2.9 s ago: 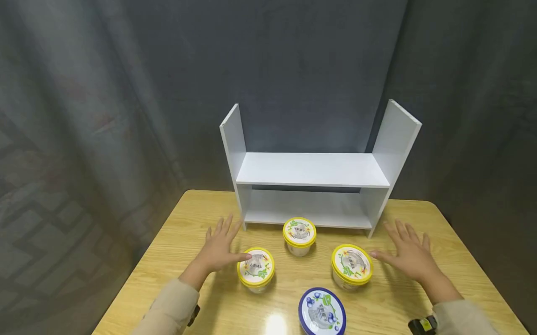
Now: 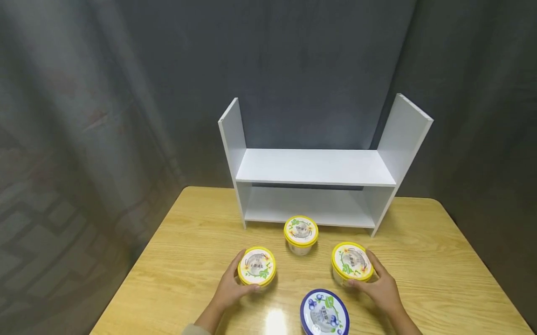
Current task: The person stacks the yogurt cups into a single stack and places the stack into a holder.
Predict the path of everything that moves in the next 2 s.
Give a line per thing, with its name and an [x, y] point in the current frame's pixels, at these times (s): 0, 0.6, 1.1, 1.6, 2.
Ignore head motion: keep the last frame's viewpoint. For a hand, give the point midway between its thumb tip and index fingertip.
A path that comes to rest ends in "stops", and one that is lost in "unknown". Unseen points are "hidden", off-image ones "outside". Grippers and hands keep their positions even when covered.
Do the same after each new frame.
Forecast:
yellow-lidded yogurt cup: [351, 264] [348, 253] [330, 241] [311, 240] [292, 237]
right hand: [365, 268] [361, 254] [344, 243] [322, 241] [302, 238]

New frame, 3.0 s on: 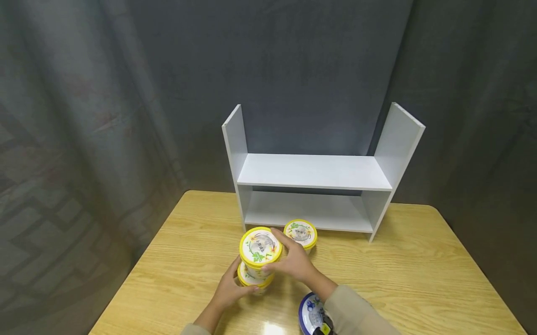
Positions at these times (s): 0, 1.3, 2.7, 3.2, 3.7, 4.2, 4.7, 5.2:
blue-lidded yogurt cup: [311, 315] [311, 315] [311, 315] [311, 315] [311, 315] [323, 314] stops
right hand: [270, 250] [260, 255] [297, 274] [314, 294] [324, 311] [329, 316] stops

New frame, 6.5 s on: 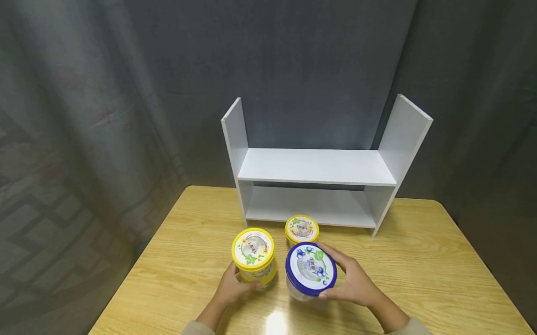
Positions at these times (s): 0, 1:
blue-lidded yogurt cup: [310, 273] [294, 238]
right hand: [323, 270] [306, 235]

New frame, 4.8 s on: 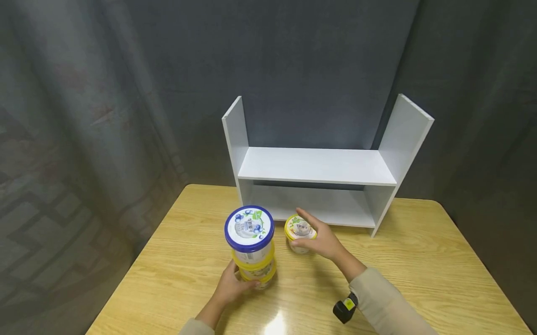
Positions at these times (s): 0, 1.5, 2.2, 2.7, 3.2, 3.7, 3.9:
yellow-lidded yogurt cup: [300, 232] [301, 234] [301, 234] [303, 234] [302, 225] [297, 212] [297, 206]
right hand: [298, 227] [309, 234] [310, 234] [313, 234] [313, 224] [309, 209] [309, 204]

